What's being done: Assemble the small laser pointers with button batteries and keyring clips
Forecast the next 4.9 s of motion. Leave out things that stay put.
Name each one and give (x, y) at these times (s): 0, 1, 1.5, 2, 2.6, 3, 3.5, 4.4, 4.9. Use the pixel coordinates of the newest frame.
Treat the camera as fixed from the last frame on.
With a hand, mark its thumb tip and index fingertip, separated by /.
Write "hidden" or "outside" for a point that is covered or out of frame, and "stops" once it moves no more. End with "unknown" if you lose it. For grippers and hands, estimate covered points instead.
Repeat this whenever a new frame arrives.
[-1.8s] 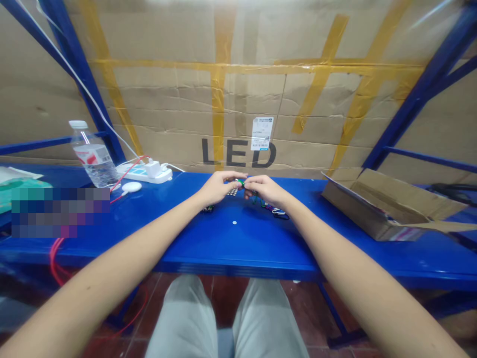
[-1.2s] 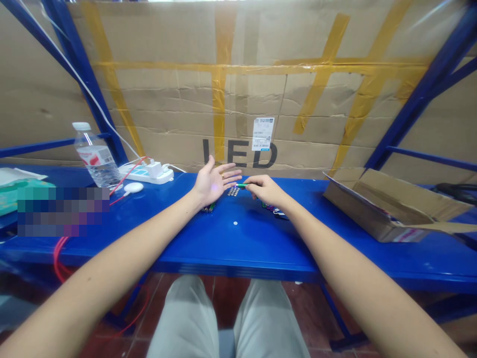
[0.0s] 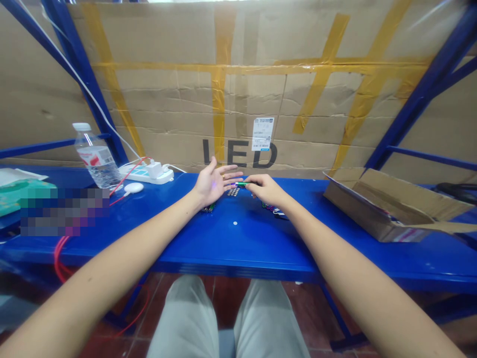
left hand: (215, 155)/(239, 165) (215, 155)/(240, 166) (215, 156)/(239, 165) (216, 155)/(239, 167) (243, 183)/(241, 182) (237, 182)/(236, 182) (232, 184)/(234, 181) (230, 182)/(237, 184) (231, 180)/(238, 178)
right hand: (246, 185)/(240, 188) (247, 186)/(240, 189) (247, 182)/(246, 187) (249, 182)/(246, 187) (246, 186)/(239, 184) (253, 192)/(250, 181) (254, 186)/(255, 182) (261, 185)/(253, 186) (263, 185)/(249, 183)

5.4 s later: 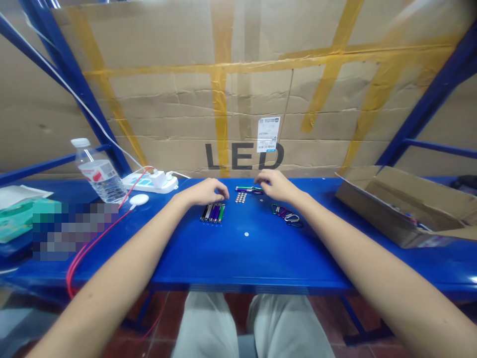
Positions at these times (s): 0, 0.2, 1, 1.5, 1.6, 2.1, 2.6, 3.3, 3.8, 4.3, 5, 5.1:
green laser pointer body: (221, 213) (221, 213) (248, 217) (260, 208) (263, 205) (262, 200) (260, 205) (257, 204) (249, 203) (250, 201) stops
left hand: (223, 200)/(227, 200) (221, 202)/(227, 204) (233, 207)/(238, 207) (226, 202)/(242, 203) (226, 202)/(243, 203) (222, 201)/(237, 202) (223, 202)/(244, 204) (230, 200)/(236, 201) (230, 205)/(231, 206) (233, 197)/(237, 197) (250, 200)/(250, 201) (250, 201)/(251, 201)
right hand: (262, 184)/(252, 186) (243, 200)/(231, 203) (249, 215)/(249, 219) (267, 216)/(269, 217) (272, 213)/(273, 213) (269, 209)/(269, 209) (267, 214)/(268, 214) (264, 214)/(263, 211) (253, 212)/(253, 212) (254, 207)/(245, 208) (248, 204)/(243, 203) (248, 203)/(243, 203)

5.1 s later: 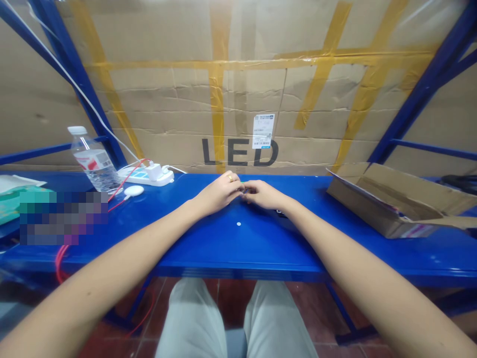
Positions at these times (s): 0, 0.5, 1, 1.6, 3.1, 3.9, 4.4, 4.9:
green laser pointer body: (244, 192) (244, 194) (245, 192) (245, 191) (244, 191) (240, 188) (226, 177) (232, 179)
small metal end cap: (227, 202) (227, 202) (227, 202) (227, 202) (227, 202) (227, 202) (226, 202) (244, 177)
left hand: (243, 192)/(244, 192) (231, 183)/(238, 184) (227, 196)/(230, 199) (234, 186)/(236, 187) (233, 186)/(234, 188) (240, 187)/(239, 185) (225, 170)/(228, 169) (234, 181)/(236, 180)
right hand: (242, 195)/(237, 195) (248, 196)/(239, 195) (247, 197)/(239, 195) (246, 197)/(240, 195) (245, 197)/(243, 196) (236, 195)/(237, 195) (229, 204)/(225, 205) (244, 176)/(248, 177)

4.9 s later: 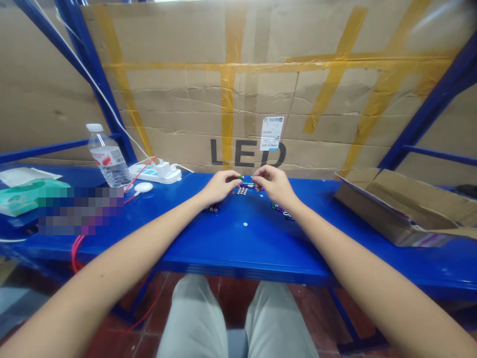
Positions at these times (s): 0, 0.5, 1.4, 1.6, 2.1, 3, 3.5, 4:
green laser pointer body: (240, 180) (242, 184) (247, 190) (248, 190) (248, 190) (252, 190) stops
small metal end cap: (253, 178) (249, 184) (251, 191) (252, 191) stops
left hand: (242, 181)/(244, 180) (247, 187)/(247, 187) (248, 194)/(246, 193) (246, 191)/(247, 194) (249, 191)/(249, 193) (253, 191)/(251, 195) (249, 195)/(248, 197) (249, 194)/(251, 196)
right hand: (252, 177)/(256, 178) (249, 185)/(251, 184) (255, 193)/(254, 201) (254, 194)/(256, 202) (252, 196)/(259, 205) (253, 194)/(257, 202) (254, 196)/(264, 203) (256, 196)/(265, 203)

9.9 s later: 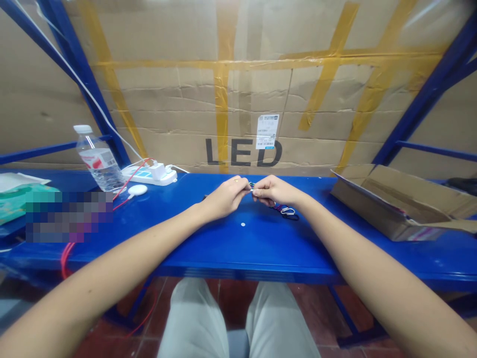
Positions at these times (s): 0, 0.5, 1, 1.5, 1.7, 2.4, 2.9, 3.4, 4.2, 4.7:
green laser pointer body: (249, 189) (250, 188) (240, 183) (239, 182) (239, 183) (238, 186) (238, 185) (242, 185) (233, 178) (240, 189)
carabiner keyring clip: hidden hidden (272, 202) (256, 202) (253, 195) (247, 189) (249, 188) (249, 186) (249, 189) (256, 199)
left hand: (248, 190)/(249, 195) (249, 191)/(249, 196) (241, 184)/(243, 184) (238, 183)/(242, 182) (238, 183)/(241, 182) (236, 187)/(242, 189) (246, 190)/(243, 182) (242, 187)/(243, 187) (240, 181)/(238, 179) (244, 172)/(248, 175)
right hand: (249, 195)/(257, 201) (251, 194)/(257, 202) (261, 189)/(269, 196) (261, 205)/(261, 207) (254, 196)/(256, 197) (245, 189)/(249, 188) (249, 188)/(253, 186) (252, 185)/(254, 187) (243, 184)/(242, 187) (240, 186)/(249, 191)

